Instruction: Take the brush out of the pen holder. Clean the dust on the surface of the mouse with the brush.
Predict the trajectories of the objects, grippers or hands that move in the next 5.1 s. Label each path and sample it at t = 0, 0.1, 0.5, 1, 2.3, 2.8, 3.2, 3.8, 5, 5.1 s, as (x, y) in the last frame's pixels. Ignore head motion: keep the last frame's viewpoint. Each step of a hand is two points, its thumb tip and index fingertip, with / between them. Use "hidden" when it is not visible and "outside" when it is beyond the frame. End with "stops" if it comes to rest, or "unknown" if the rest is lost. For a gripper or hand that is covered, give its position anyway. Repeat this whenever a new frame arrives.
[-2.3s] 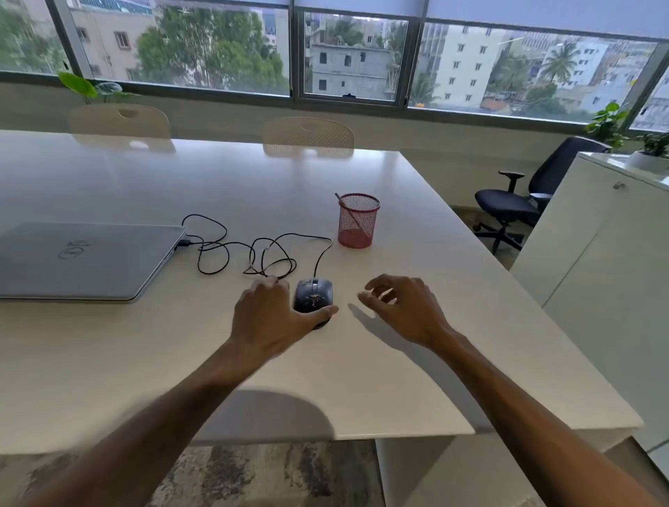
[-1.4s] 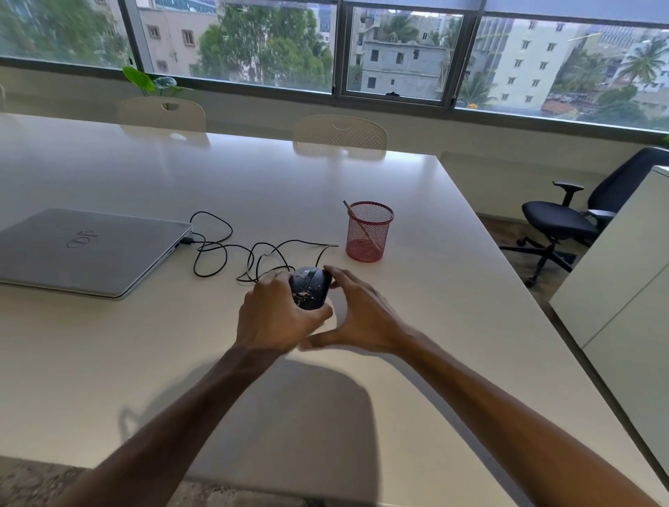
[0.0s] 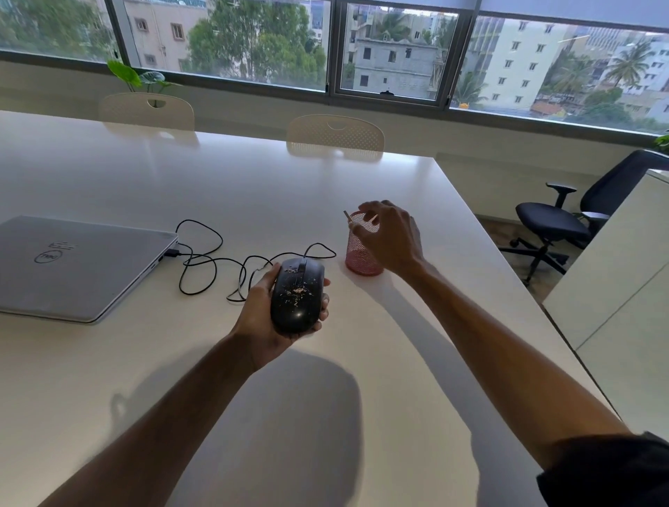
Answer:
black wired mouse: (297, 296) (296, 295) (292, 293) (294, 298) (267, 384) outside outside outside outside outside
wooden-handled brush: (352, 224) (352, 224) (357, 230) (391, 204) (391, 319) outside hidden hidden hidden hidden
left hand: (289, 264)/(330, 287) (288, 263)/(330, 288) (285, 260)/(325, 285) (288, 263)/(327, 288) (264, 328)/(319, 368) (233, 492)/(320, 481) outside outside outside outside
right hand: (349, 222)/(359, 209) (347, 219)/(356, 211) (346, 212)/(352, 215) (409, 173)/(409, 176) (414, 303)/(408, 295) outside outside unknown

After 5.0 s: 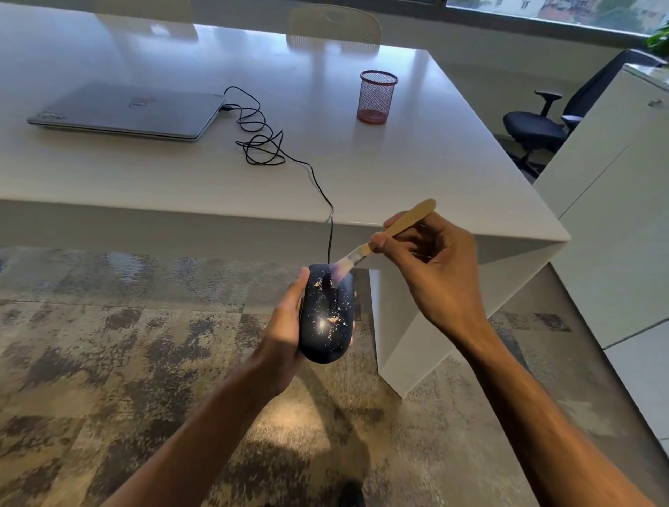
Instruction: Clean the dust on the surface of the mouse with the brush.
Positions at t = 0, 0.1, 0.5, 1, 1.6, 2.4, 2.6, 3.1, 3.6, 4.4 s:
wooden-handled brush: (383, 238) (393, 230) (384, 235) (375, 244) (392, 270) (405, 286) (412, 287) (405, 310) (420, 306) (444, 307)
left hand: (307, 271)/(346, 285) (307, 271)/(347, 286) (307, 273)/(349, 285) (309, 279)/(350, 295) (305, 276)/(341, 290) (306, 278)/(341, 288) (304, 279)/(338, 288) (305, 283)/(343, 292) stops
right hand: (380, 235)/(385, 226) (387, 230)/(392, 221) (379, 234)/(385, 225) (372, 243)/(377, 233) (391, 269)/(396, 258) (404, 282)/(412, 272) (405, 289)/(410, 276) (403, 308)/(407, 295) (412, 312)/(417, 296) (436, 313)/(442, 299)

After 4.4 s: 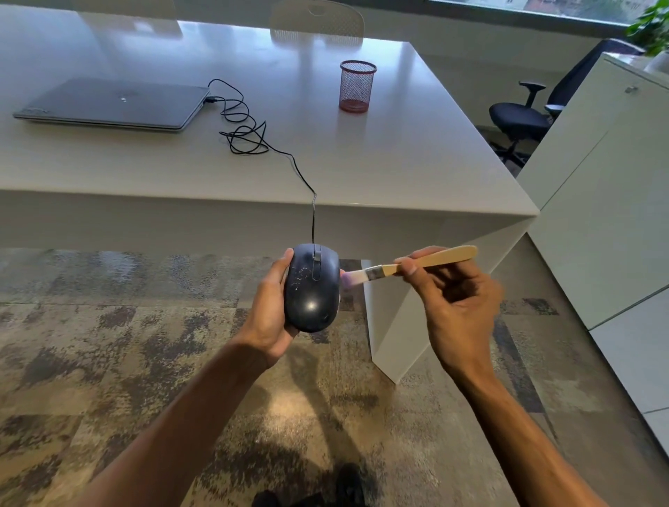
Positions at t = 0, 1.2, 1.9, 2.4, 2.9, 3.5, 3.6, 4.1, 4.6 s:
black wired mouse: (313, 287) (320, 302) (323, 307) (321, 308) (318, 303) (316, 297) (314, 297) (309, 294) (308, 288)
wooden-handled brush: (408, 266) (363, 263) (379, 223) (362, 236) (385, 246) (366, 284) (382, 272) (381, 291) (380, 296)
left hand: (289, 254)/(325, 263) (304, 263)/(340, 274) (302, 265)/(338, 274) (301, 266)/(334, 271) (294, 262)/(329, 272) (293, 259)/(331, 272) (293, 261)/(328, 274) (287, 258)/(322, 270) (288, 253)/(324, 265)
right hand: (401, 271)/(406, 259) (358, 264)/(361, 251) (374, 223)/(375, 215) (362, 231)/(364, 221) (376, 249)/(381, 239) (360, 280)/(366, 270) (369, 275)/(377, 265) (377, 290)/(383, 276) (376, 293)/(382, 279)

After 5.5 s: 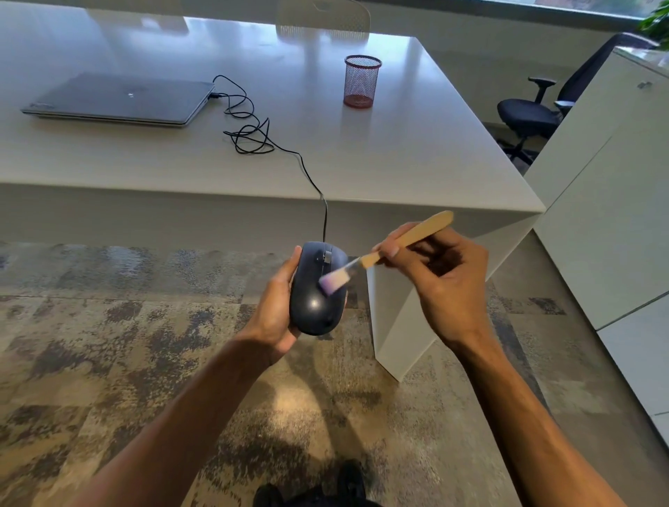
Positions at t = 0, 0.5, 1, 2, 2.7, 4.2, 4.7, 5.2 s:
wooden-handled brush: (386, 251) (358, 250) (389, 228) (382, 225) (386, 232) (388, 259) (392, 252) (365, 282)
left hand: (300, 250)/(335, 264) (306, 254)/(338, 265) (302, 256)/(335, 267) (314, 252)/(353, 278) (308, 252)/(342, 273) (312, 253)/(352, 274) (317, 253)/(362, 284) (311, 246)/(350, 266)
right hand: (383, 249)/(387, 237) (354, 248)/(356, 234) (387, 223)/(391, 216) (380, 218)/(382, 211) (376, 233)/(379, 223) (383, 252)/(387, 243) (391, 241)/(394, 232) (363, 280)/(363, 265)

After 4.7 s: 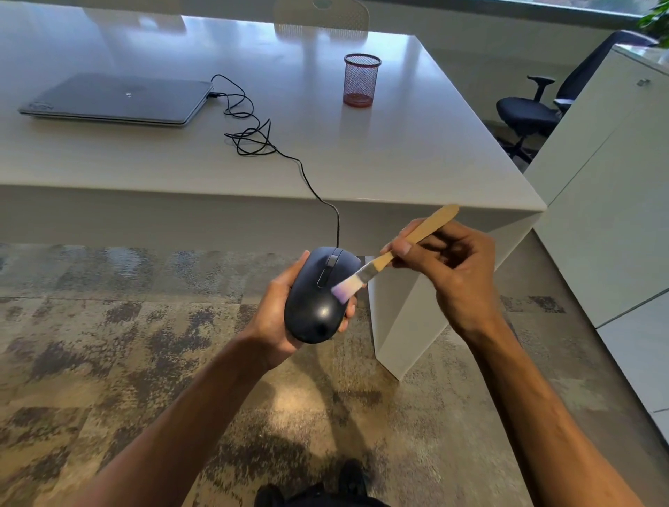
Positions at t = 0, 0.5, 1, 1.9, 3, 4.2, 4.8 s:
wooden-handled brush: (394, 253) (368, 283) (404, 246) (393, 235) (377, 221) (397, 238) (407, 212)
left hand: (318, 253)/(363, 285) (312, 247)/(351, 266) (315, 253)/(361, 274) (318, 252)/(356, 270) (310, 251)/(341, 261) (312, 247)/(342, 265) (317, 246)/(352, 260)
right hand: (393, 241)/(397, 233) (366, 281)/(365, 266) (406, 239)/(408, 226) (394, 228)/(395, 222) (367, 227)/(370, 214) (397, 235)/(397, 225) (403, 208)/(408, 199)

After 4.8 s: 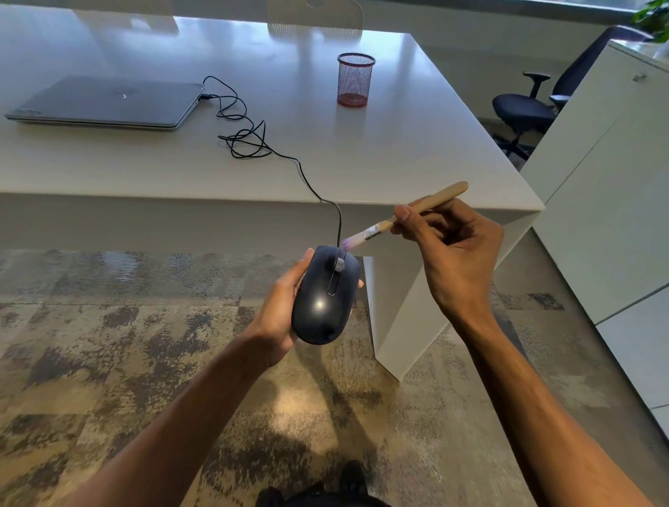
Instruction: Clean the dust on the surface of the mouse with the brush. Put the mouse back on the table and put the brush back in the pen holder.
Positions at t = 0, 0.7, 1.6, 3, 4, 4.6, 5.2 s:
black wired mouse: (325, 295) (331, 286) (349, 215) (342, 128) stops
wooden-handled brush: (402, 216) (404, 218) (454, 166) (406, 68) (391, 52) (389, 50) (378, 38)
left hand: (312, 251)/(347, 265) (318, 244)/(354, 263) (339, 174)/(357, 192) (333, 103)/(338, 117) (337, 103)/(330, 122) (359, 106)/(338, 127) (349, 102)/(327, 112)
right hand: (399, 212)/(403, 203) (403, 212)/(405, 203) (458, 158)/(456, 151) (409, 60)/(409, 58) (392, 45)/(398, 49) (389, 43)/(396, 45) (375, 34)/(381, 37)

